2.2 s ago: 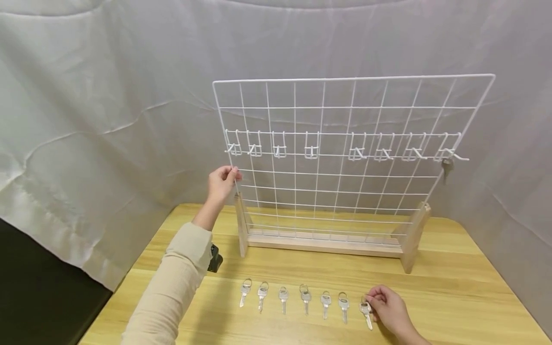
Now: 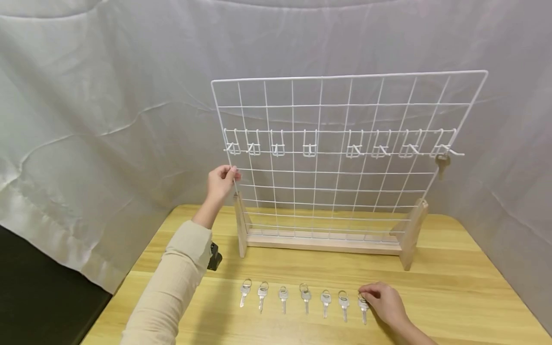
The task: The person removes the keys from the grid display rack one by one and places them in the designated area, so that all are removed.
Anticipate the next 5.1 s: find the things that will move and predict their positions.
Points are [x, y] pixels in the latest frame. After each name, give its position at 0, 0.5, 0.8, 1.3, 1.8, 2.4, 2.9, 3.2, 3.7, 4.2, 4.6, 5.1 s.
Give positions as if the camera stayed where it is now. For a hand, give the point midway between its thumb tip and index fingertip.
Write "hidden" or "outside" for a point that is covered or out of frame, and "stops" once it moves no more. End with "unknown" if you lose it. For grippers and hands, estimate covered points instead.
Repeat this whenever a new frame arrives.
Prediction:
silver key with ring: [442, 164] [442, 164] [442, 164] [442, 164] [442, 165] [447, 166] [460, 170] [450, 185] [422, 234] [390, 286] [387, 303] [385, 311]
right hand: [363, 293] [382, 254] [425, 204] [457, 156] [451, 158] [458, 159] [470, 160] [459, 177] [429, 226] [394, 276] [390, 293] [390, 302]

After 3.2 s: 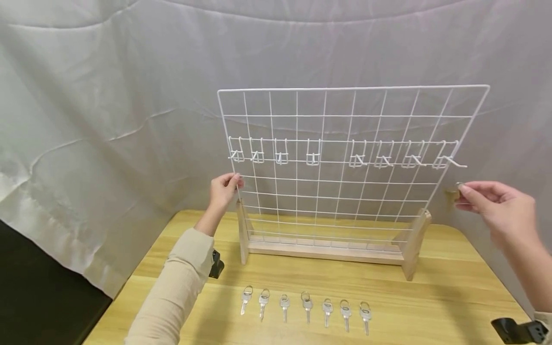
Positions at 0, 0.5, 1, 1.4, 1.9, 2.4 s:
silver key with ring: [453, 196] [425, 244] [393, 297] [389, 314] [387, 322] [388, 323]
right hand: [462, 187] [432, 236] [396, 287] [393, 304] [392, 313] [393, 313]

